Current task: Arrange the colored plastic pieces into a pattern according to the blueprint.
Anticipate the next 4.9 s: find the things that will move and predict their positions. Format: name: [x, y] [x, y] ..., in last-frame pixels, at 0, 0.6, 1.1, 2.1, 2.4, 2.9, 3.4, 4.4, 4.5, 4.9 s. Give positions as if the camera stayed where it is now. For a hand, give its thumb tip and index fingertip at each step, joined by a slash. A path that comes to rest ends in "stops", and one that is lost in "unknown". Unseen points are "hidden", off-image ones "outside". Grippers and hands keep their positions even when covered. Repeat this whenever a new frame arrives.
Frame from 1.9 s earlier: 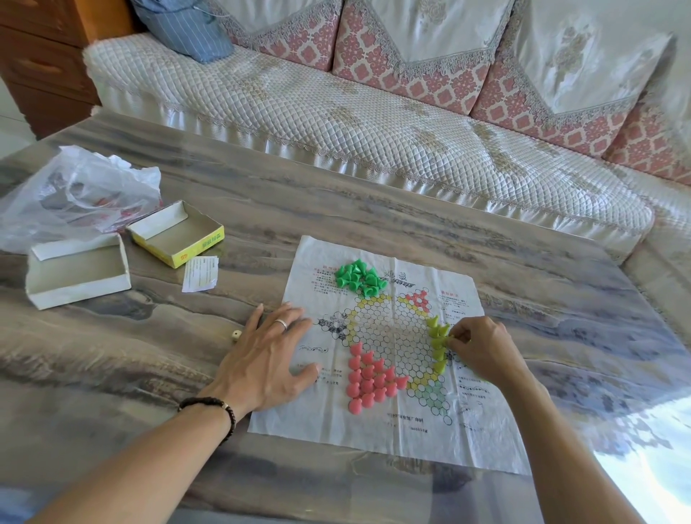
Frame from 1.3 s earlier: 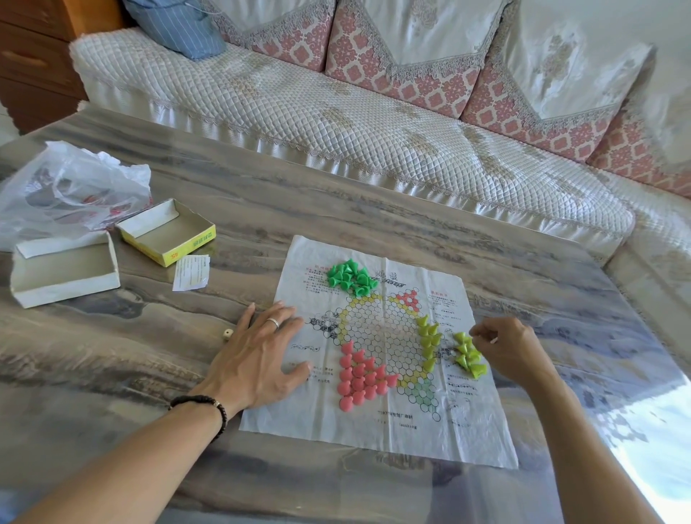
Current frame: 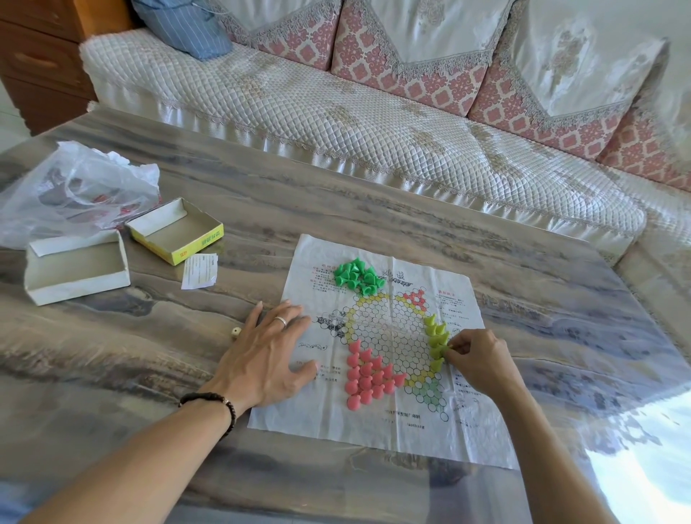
yellow-green cone piece: hidden [484, 368] [486, 368] [451, 358] [446, 357] stops
yellow-green cone piece: [468, 337] [468, 337] [468, 337] [468, 337] [468, 337] [468, 321] [458, 330] [452, 334] stops
right hand: [445, 351]/[448, 356] [491, 352]/[481, 348] [488, 376]/[484, 366] [455, 360]/[450, 354] [487, 334]/[477, 329] [470, 317]/[460, 316] [464, 331]/[457, 331] [481, 347]/[465, 347] [475, 352]/[463, 348] [467, 349]/[468, 349]

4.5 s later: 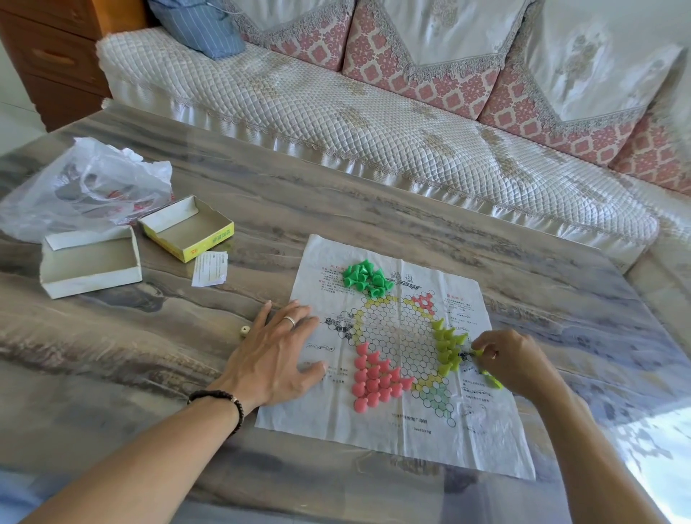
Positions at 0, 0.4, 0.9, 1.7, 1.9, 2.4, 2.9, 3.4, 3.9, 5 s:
yellow-green cone piece: [476, 352] [475, 352] [472, 348] [460, 349] stops
yellow-green cone piece: [484, 364] [484, 364] [484, 364] [484, 364] [484, 364] [488, 366] [488, 373] [475, 363] [471, 370] [464, 360]
right hand: [483, 357]/[471, 353] [476, 354]/[476, 354] [474, 347]/[474, 342] [467, 349]/[464, 344] [495, 350]/[483, 341] [488, 373]/[476, 361] [497, 381]/[487, 377] [487, 367]/[471, 363] [475, 373]/[472, 370] [485, 337]/[481, 329]

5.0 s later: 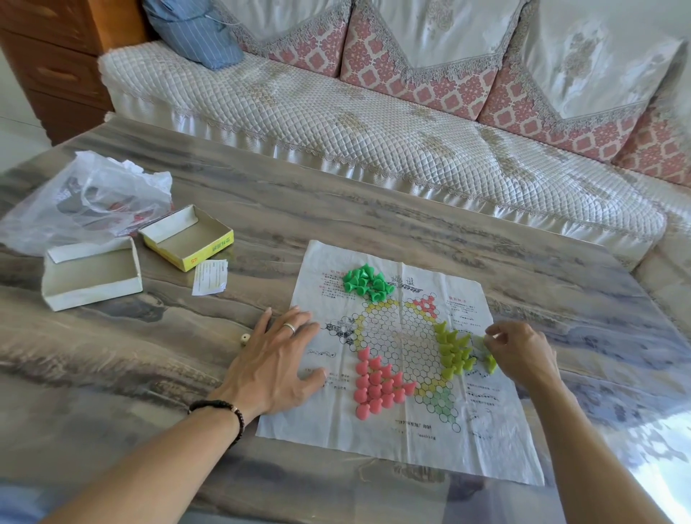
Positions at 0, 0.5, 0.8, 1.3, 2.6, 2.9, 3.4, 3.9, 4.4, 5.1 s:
yellow-green cone piece: [487, 340] [490, 339] [479, 346] [473, 349] stops
yellow-green cone piece: [490, 363] [490, 363] [490, 363] hidden [491, 358] [479, 363] stops
right hand: [488, 339]/[484, 332] [484, 336]/[491, 326] [488, 349]/[475, 343] [479, 352]/[472, 334] [488, 364]/[494, 359] [483, 364]/[478, 359] [492, 366]/[487, 353] [493, 355]/[488, 353] [488, 354]/[486, 353] [504, 348]/[497, 335]

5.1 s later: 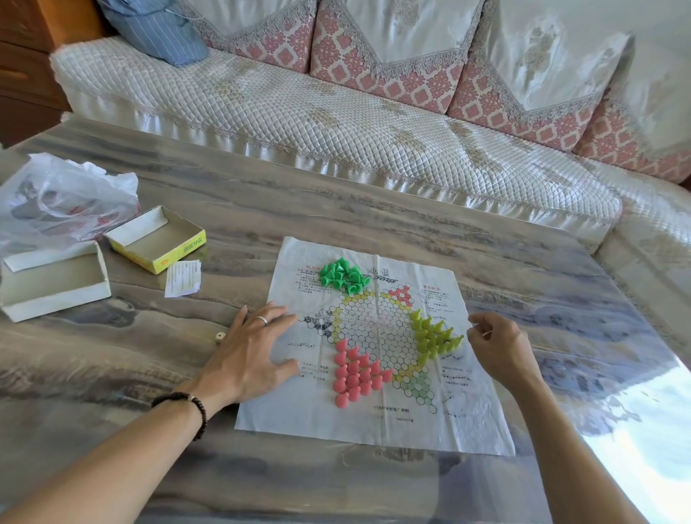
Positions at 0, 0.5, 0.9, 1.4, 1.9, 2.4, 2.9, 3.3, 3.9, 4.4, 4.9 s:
green cone piece: hidden [358, 286] [360, 287] [367, 293] [372, 293] [369, 289] [363, 289] [357, 288] [357, 288] [357, 288] hidden
green cone piece: hidden hidden hidden hidden hidden hidden [366, 277] [366, 268] [372, 285] [379, 290] hidden
left hand: [299, 360]/[297, 308] [290, 352]/[288, 311] [282, 338]/[279, 307] [282, 341]/[278, 307] [280, 340]/[280, 302] [281, 339]/[279, 302] [282, 337]/[279, 298] stops
right hand: [475, 330]/[468, 318] [375, 288]/[364, 275] [370, 290]/[361, 281] [371, 294]/[371, 287] [385, 293]/[377, 292] [385, 292]/[375, 290] [364, 280]/[360, 269] [375, 267]/[365, 264] [372, 284]/[366, 281] [370, 292]/[365, 287] [346, 283]/[344, 275]

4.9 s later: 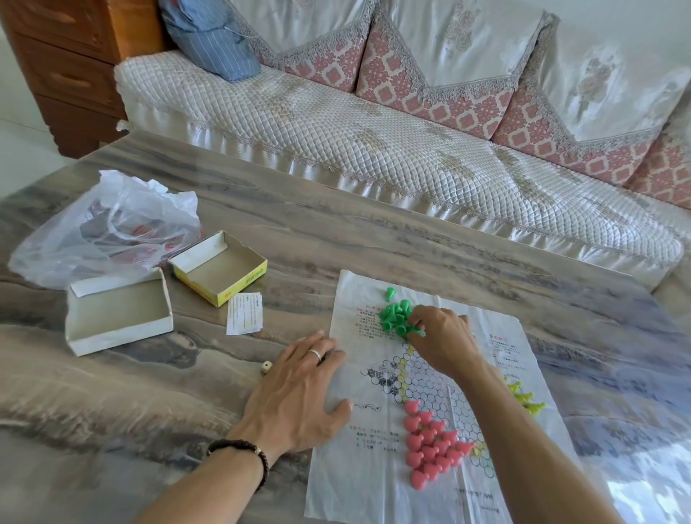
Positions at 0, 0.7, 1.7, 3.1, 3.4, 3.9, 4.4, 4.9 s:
green cone piece: [417, 331] [432, 342] hidden [428, 351] stops
green cone piece: hidden [404, 331] [404, 331] [416, 353] stops
green cone piece: hidden hidden hidden hidden [418, 321] [418, 323] [414, 323] [406, 354]
right hand: [412, 329]/[409, 318] [440, 337]/[434, 334] [415, 324]/[398, 318] [417, 349]/[413, 344] [428, 321]/[420, 310] [433, 326]/[408, 320] [420, 321]/[415, 319] [405, 350]/[401, 343]

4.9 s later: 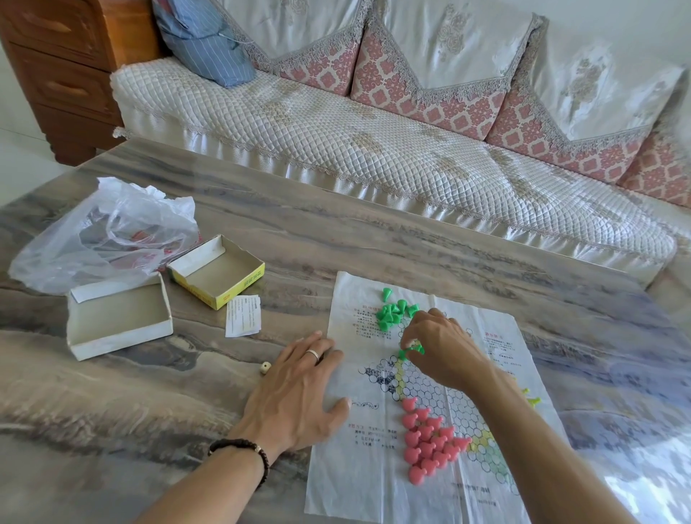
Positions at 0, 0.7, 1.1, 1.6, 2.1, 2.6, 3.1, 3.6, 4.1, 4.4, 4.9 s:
green cone piece: [383, 326] [383, 326] [374, 319] [424, 308] [432, 335] [432, 335] [432, 335] [432, 335] [432, 335] hidden hidden
green cone piece: hidden hidden hidden hidden [414, 311] [414, 311] [422, 299] [431, 313] [424, 334] [421, 339] [421, 340]
right hand: [402, 348]/[398, 342] [390, 324]/[377, 315] [375, 320]/[373, 317] [440, 301]/[431, 311] [442, 323]/[436, 329] [431, 305]/[422, 299] [428, 292]/[418, 297] [436, 308]/[430, 308] [431, 324]/[423, 326] [428, 328]/[420, 327] [411, 300]/[407, 296]

